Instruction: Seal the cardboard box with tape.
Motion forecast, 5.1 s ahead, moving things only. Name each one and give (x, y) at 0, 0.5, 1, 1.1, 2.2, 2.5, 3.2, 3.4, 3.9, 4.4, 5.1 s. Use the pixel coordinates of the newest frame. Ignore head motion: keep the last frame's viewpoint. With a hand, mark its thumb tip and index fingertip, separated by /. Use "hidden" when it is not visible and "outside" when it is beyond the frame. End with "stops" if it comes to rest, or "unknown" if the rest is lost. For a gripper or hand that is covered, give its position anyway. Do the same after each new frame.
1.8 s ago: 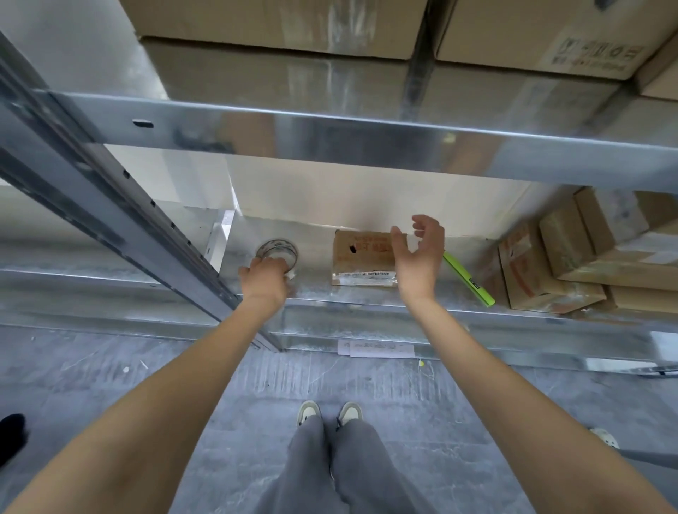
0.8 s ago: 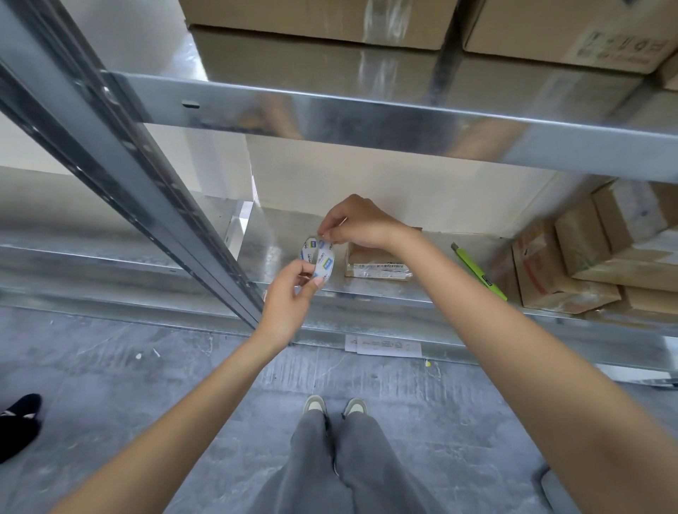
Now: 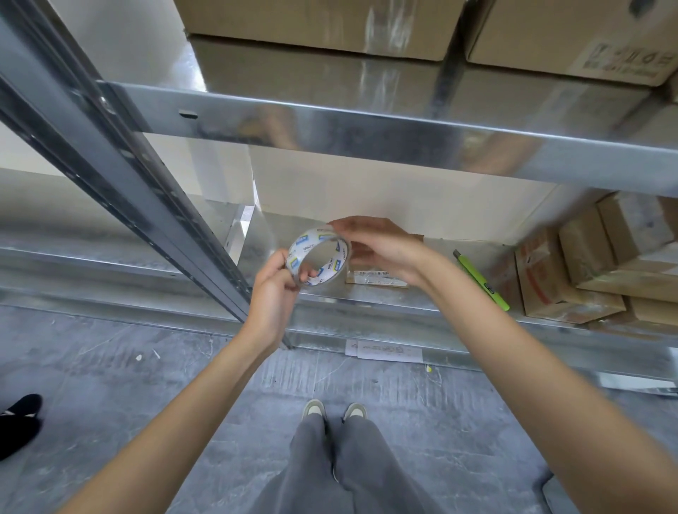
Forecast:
roll of clear tape: (318, 256) (342, 267) (348, 272) (349, 271) (340, 270) (347, 273) (347, 271) (350, 271) (353, 274) (358, 279) (366, 282)
left hand: (292, 287)/(298, 271) (336, 244)/(348, 227) (324, 239)/(337, 235) (323, 241)/(338, 237) (313, 250)/(345, 260) (357, 250)/(367, 266) (374, 288)/(369, 297) (380, 285)/(370, 296) (379, 288)/(373, 303) (378, 287)/(381, 303) (377, 282)/(386, 286)
right hand: (334, 231)/(328, 234) (350, 233)/(342, 240) (364, 242)/(354, 233) (364, 242)/(356, 234) (355, 257)/(350, 243) (358, 240)/(346, 248) (361, 257)/(364, 258) (366, 254)/(369, 258) stops

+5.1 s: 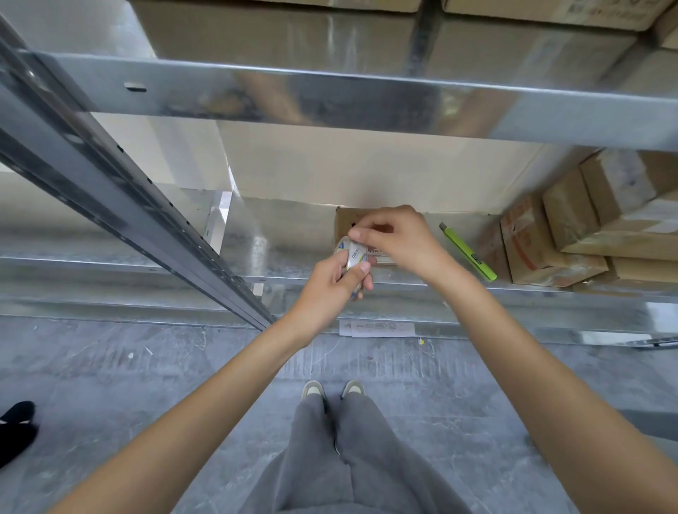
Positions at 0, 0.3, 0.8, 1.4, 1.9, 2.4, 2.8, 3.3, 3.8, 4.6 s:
roll of clear tape: (353, 262) (357, 270) (357, 264) (357, 263) (362, 266) (360, 275) (358, 274) (355, 317) (355, 306) (363, 300)
left hand: (364, 261)/(374, 264) (368, 272)/(378, 277) (369, 267)/(375, 273) (369, 267)/(377, 270) (373, 263)/(379, 269) (372, 266)/(380, 273) (370, 260)/(375, 284) (368, 279)/(359, 274) (371, 284)/(378, 279) (363, 266)/(370, 270)
right hand: (354, 233)/(354, 237) (363, 248)/(360, 246) (368, 238)/(364, 243) (366, 242)/(365, 242) (376, 239)/(372, 245) (374, 250)/(371, 248) (370, 250)/(377, 231) (376, 236)/(374, 224) (379, 207)/(377, 199) (353, 199)/(350, 196)

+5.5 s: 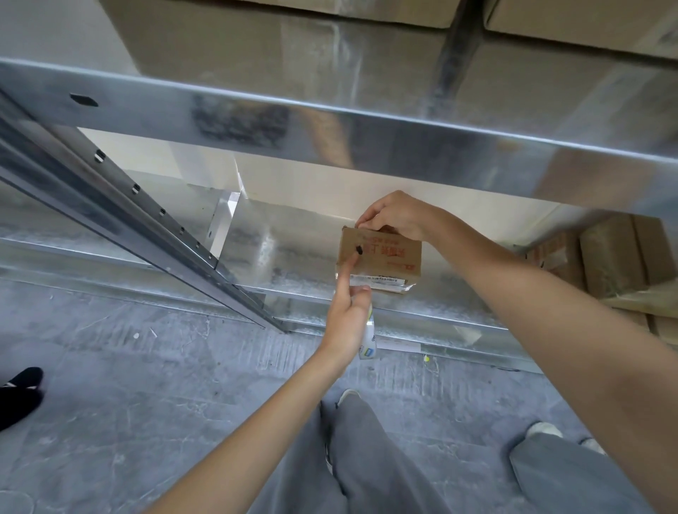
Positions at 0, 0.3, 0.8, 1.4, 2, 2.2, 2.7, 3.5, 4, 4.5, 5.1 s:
roll of clear tape: (367, 333) (356, 332) (339, 327) (328, 315) (319, 318) (318, 319) (332, 318) (322, 276) (340, 256) (326, 270) (329, 277)
small cardboard box with white label: (380, 259) (378, 261) (375, 269) (374, 268) (370, 267) (372, 269) (372, 268) (376, 282) stops
left hand: (365, 290)/(356, 250) (362, 287)/(356, 252) (356, 287)/(358, 252) (360, 279)/(358, 234) (342, 287)/(342, 247) (344, 288)/(343, 247) (351, 297)/(341, 267) (355, 253)/(318, 278) (382, 251)/(337, 266) (343, 260)/(337, 248) (342, 257)/(352, 242)
right hand: (364, 232)/(359, 230) (366, 237)/(355, 238) (382, 228)/(381, 220) (370, 290)/(380, 234) (366, 285)/(370, 242) (370, 286)/(363, 253) (375, 285)/(363, 250) (394, 276)/(404, 245) (403, 279)/(409, 249) (401, 276)/(412, 249) (349, 296)/(397, 254)

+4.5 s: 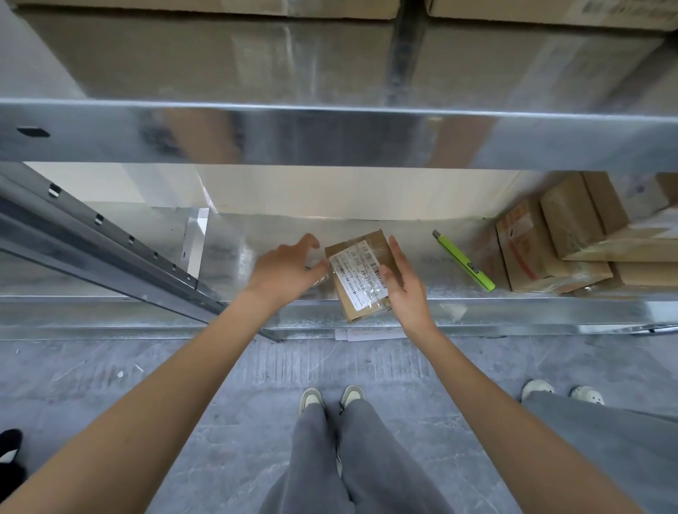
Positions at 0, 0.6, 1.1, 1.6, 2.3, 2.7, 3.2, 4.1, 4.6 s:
roll of clear tape: (309, 271) (314, 277) (314, 276) (320, 239) (380, 232) (327, 250) (335, 256) (381, 235) (334, 237)
small cardboard box with white label: (362, 274) (363, 276) (369, 274) (353, 269) (381, 279) (385, 271) (382, 268) (372, 278) (369, 272)
left hand: (325, 258)/(316, 247) (323, 255)/(330, 240) (325, 248)/(334, 245) (328, 246)/(324, 242) (350, 235)/(359, 225) (304, 253)/(311, 245) (314, 257)/(324, 251) (357, 237)/(353, 241) (309, 238)/(313, 220)
right hand: (383, 265)/(390, 237) (337, 293)/(376, 244) (336, 297)/(336, 256) (341, 273)/(363, 233) (360, 276)/(403, 231) (366, 278)/(411, 226) (372, 272)/(374, 229) (390, 273)/(394, 247) (388, 269)/(399, 240)

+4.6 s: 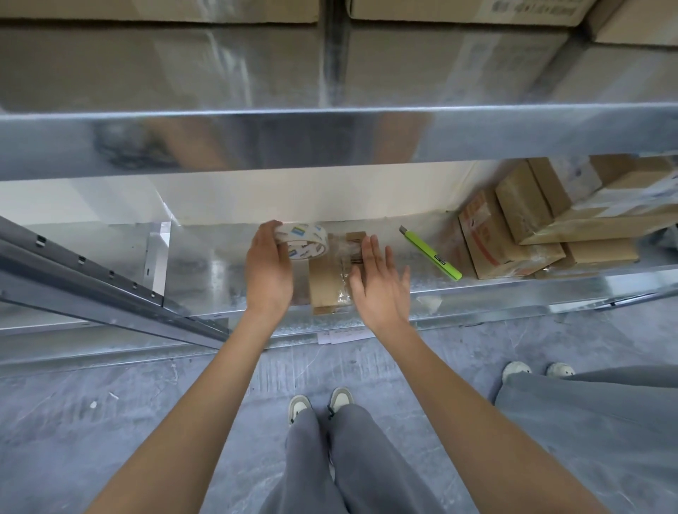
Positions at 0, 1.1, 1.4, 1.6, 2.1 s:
roll of clear tape: (301, 241) (283, 258) (282, 257) (288, 254) (301, 224)
small cardboard box with white label: (339, 272) (342, 266) (346, 265) (345, 264) (335, 258)
left hand: (275, 244)/(278, 225) (279, 264)/(286, 262) (277, 265)/(286, 262) (281, 260)/(292, 262) (289, 230)/(297, 231)
right hand: (357, 268)/(366, 238) (310, 279)/(332, 239) (310, 282)/(314, 244) (314, 279)/(329, 235) (332, 261)/(352, 228)

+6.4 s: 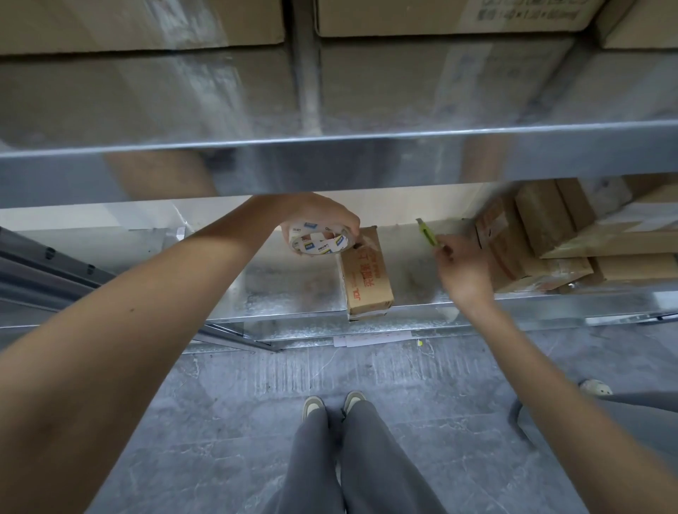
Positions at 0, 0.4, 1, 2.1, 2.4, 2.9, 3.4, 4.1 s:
roll of clear tape: hidden hidden (311, 246) (289, 278) (288, 272) (293, 274) (292, 260) (284, 271)
small cardboard box with white label: (366, 272) (366, 272) (363, 268) (334, 298) stops
green utility knife: (430, 235) (409, 280) stops
right hand: (442, 246)/(433, 244) (380, 253)/(418, 228) (340, 275)/(382, 226) (314, 253)/(306, 252) (314, 250)/(310, 250) (312, 252)/(314, 256) (311, 250)/(319, 253) (298, 259)/(311, 259)

